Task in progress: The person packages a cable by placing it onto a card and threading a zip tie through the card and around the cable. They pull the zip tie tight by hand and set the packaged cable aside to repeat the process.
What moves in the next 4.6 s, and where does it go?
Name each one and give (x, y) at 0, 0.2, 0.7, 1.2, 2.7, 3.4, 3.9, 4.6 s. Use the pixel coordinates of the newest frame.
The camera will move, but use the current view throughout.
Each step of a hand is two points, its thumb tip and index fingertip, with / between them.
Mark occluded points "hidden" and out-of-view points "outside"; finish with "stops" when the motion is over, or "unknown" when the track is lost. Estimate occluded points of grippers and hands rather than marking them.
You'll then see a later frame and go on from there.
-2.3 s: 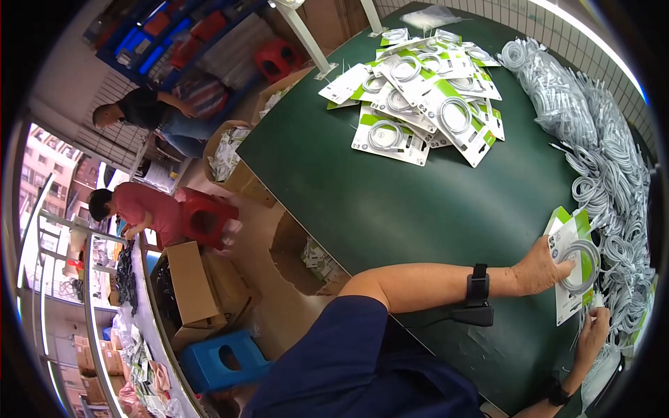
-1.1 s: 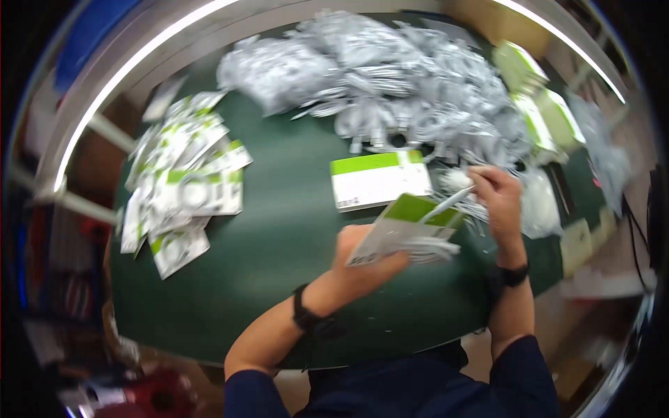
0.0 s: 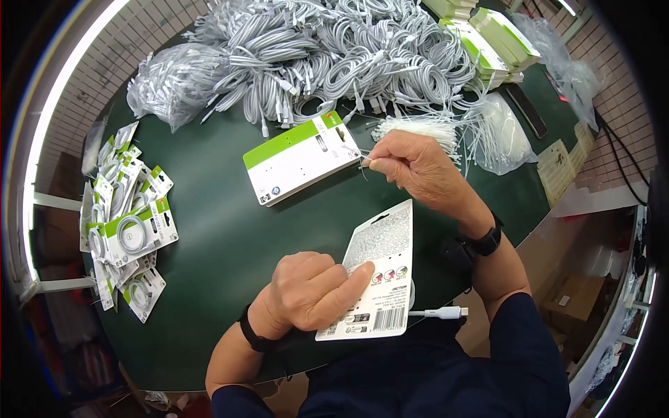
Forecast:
green and white packaging card: (373, 274) (378, 288) (388, 312) (386, 311) (298, 157) (321, 139) (325, 113) (323, 106)
coiled white USB cable: (414, 301) (443, 329) (452, 352) (451, 351) (292, 161) (334, 141) (336, 105) (339, 105)
white zip tie: (364, 165) (382, 166) (400, 253) (398, 260) (312, 210) hidden hidden hidden
left hand: (348, 286)/(365, 261) (354, 298)/(372, 275) (357, 318)/(380, 297) (357, 318)/(378, 296) (287, 162)/(278, 152) (323, 151)/(317, 143) (320, 119)/(325, 127) (329, 126)/(332, 128)
right hand: (376, 165)/(370, 164) (378, 178)/(371, 172) (368, 280)/(373, 263) (369, 280)/(377, 266) (353, 214)/(346, 217) (348, 183)/(348, 181) (363, 176)/(364, 174) (365, 138)/(358, 133)

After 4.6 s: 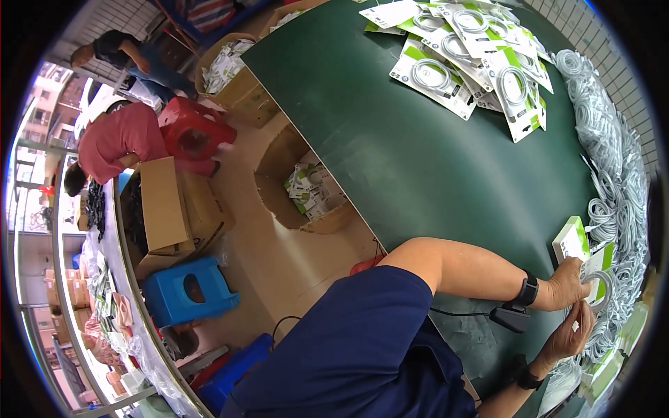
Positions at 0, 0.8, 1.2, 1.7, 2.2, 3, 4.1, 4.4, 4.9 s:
green and white packaging card: (598, 277) (597, 284) (596, 284) (591, 286) (598, 295) (596, 295) (585, 303) (585, 302) (592, 307)
coiled white USB cable: (598, 288) (599, 295) (598, 294) (590, 297) (593, 301) (591, 299) (583, 307) (582, 307) (587, 311)
white zip tie: hidden hidden hidden (560, 327) (560, 327) (556, 331) (583, 317) stops
left hand: (589, 284)/(583, 281) (587, 295)/(584, 286) (586, 294)/(583, 286) (582, 298)/(585, 296) (597, 295)/(601, 283) (594, 297)/(598, 283) (582, 308)/(584, 298) (581, 307)/(582, 298) (588, 310)/(590, 300)
right hand: (578, 306)/(584, 304) (581, 308)/(584, 307) (579, 308)/(582, 308) (570, 305)/(577, 311) (566, 310)/(574, 320) (557, 312)/(569, 325) (578, 319)/(586, 324) (572, 323)/(586, 320) (561, 330)/(577, 329)

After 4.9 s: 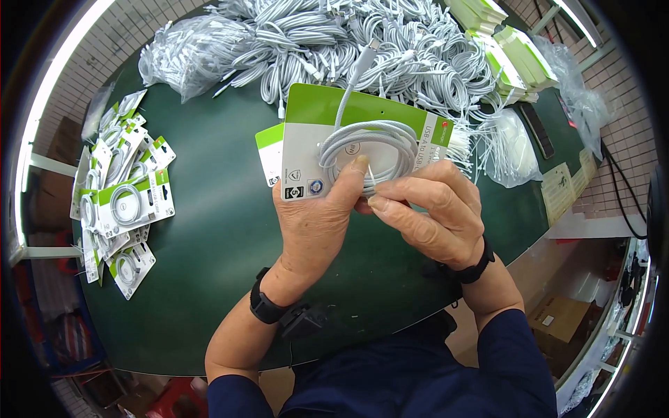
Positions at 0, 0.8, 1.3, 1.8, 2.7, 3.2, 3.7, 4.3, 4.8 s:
green and white packaging card: (364, 144) (365, 142) (363, 139) (363, 139) (376, 156) (377, 149) (395, 167) (392, 169) (391, 178)
coiled white USB cable: (368, 156) (373, 156) (376, 154) (376, 154) (381, 164) (373, 158) (389, 176) (391, 180) (385, 166)
white zip tie: (371, 180) (380, 204) (383, 204) (382, 205) (382, 208) (374, 198) (380, 219) (384, 219) (377, 202)
left hand: (364, 157)/(353, 144) (368, 159)/(359, 147) (372, 159)/(364, 150) (372, 162)/(363, 151) (375, 173)/(371, 166) (369, 162)/(361, 147) (384, 178)/(371, 154) (387, 184)/(379, 167) (386, 179)/(374, 154)
right hand: (386, 204)/(375, 205) (389, 201)/(397, 201) (394, 201)/(407, 194) (392, 198)/(403, 192) (397, 194)/(392, 188) (484, 108)/(480, 97) (416, 190)/(395, 165) (420, 178)/(394, 164) (409, 184)/(370, 167)

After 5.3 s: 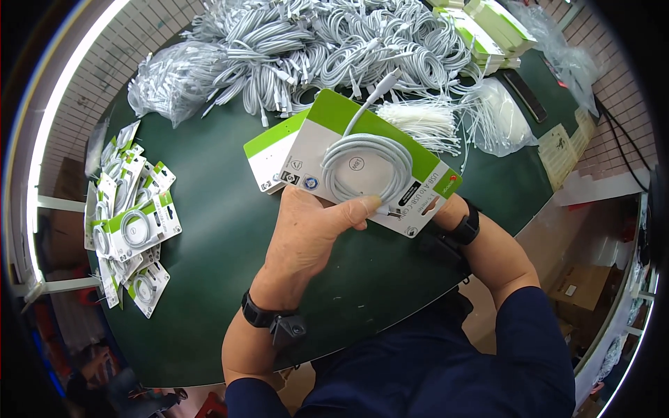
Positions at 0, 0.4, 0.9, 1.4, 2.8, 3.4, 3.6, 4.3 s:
green and white packaging card: (368, 164) (372, 165) (394, 159) (369, 157) (337, 185) stops
coiled white USB cable: (367, 170) (383, 171) (404, 166) (382, 165) (344, 193) stops
left hand: (376, 196)/(362, 160) (382, 195)/(374, 170) (383, 182)/(379, 153) (362, 178)/(352, 156) (320, 192)/(322, 162) (324, 196)/(324, 180) (321, 197)/(322, 187) (320, 197)/(321, 190)
right hand: (379, 178)/(357, 148) (366, 154)/(373, 136) (414, 129)/(418, 118) (430, 89)/(429, 81) (357, 185)/(341, 157) (360, 178)/(357, 166) stops

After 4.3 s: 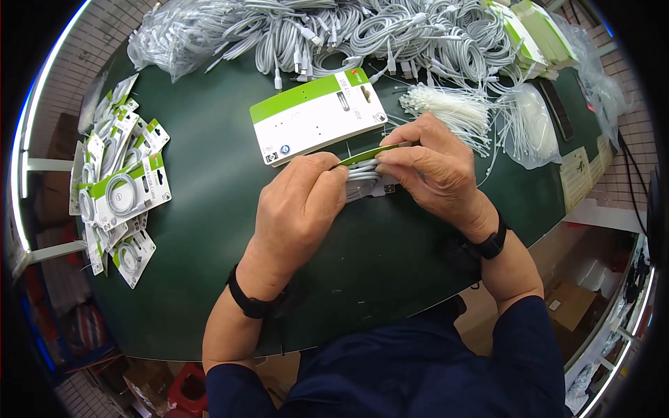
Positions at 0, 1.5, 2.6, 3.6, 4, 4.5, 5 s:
green and white packaging card: (361, 169) (360, 159) (364, 165) (385, 184) (395, 191) (405, 198) (406, 197)
coiled white USB cable: (362, 179) (361, 169) (359, 180) (382, 195) (393, 201) (400, 208) (399, 209)
white zip tie: (348, 150) hidden (346, 149) (369, 163) (378, 167) (383, 174) (382, 175)
white zip tie: hidden hidden hidden hidden (425, 124) (403, 162) (393, 145)
left hand: (337, 179)/(341, 173) (336, 180)/(335, 174) (335, 177)/(339, 171) (355, 196)/(363, 191) (363, 202)/(371, 197) (370, 212)/(378, 205) (371, 212)/(379, 205)
right hand: (386, 169)/(387, 157) (378, 169)/(380, 164) (432, 139)/(438, 129) (431, 133)/(433, 129) (434, 122)/(433, 123) (402, 141)/(405, 144) (386, 146)/(392, 147)

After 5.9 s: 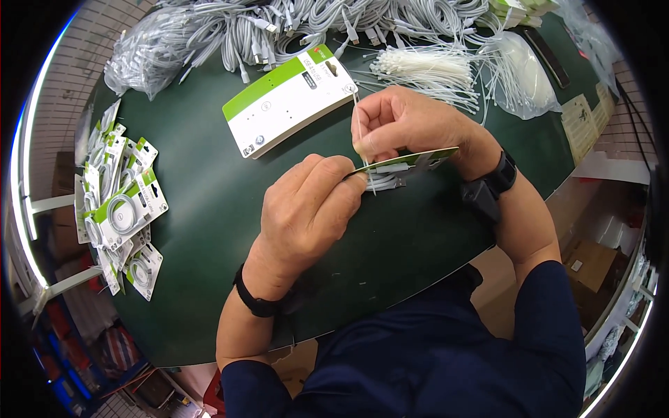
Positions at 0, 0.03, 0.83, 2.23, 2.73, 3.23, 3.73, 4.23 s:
green and white packaging card: (389, 169) (389, 170) (392, 174) (351, 186) (361, 191) (370, 193) (373, 195) (375, 196)
coiled white USB cable: (383, 181) (383, 182) (391, 186) (352, 183) (361, 187) (368, 190) (370, 193) (373, 195)
white zip tie: (363, 144) (364, 149) (380, 180) (334, 125) (349, 138) (344, 143) (347, 139) (349, 136)
left hand: (353, 188)/(355, 177) (353, 188)/(356, 177) (357, 194)/(362, 186) (334, 169)/(337, 154) (340, 172)/(342, 160) (344, 178)/(346, 168) (349, 182)/(351, 170) (353, 183)/(353, 172)
right hand: (359, 146)/(364, 144) (360, 153)/(365, 149) (364, 167)/(360, 168) (361, 153)/(347, 133) (354, 148)/(350, 136) (344, 130)/(346, 126) (342, 124)/(344, 120) (340, 119)/(346, 113)

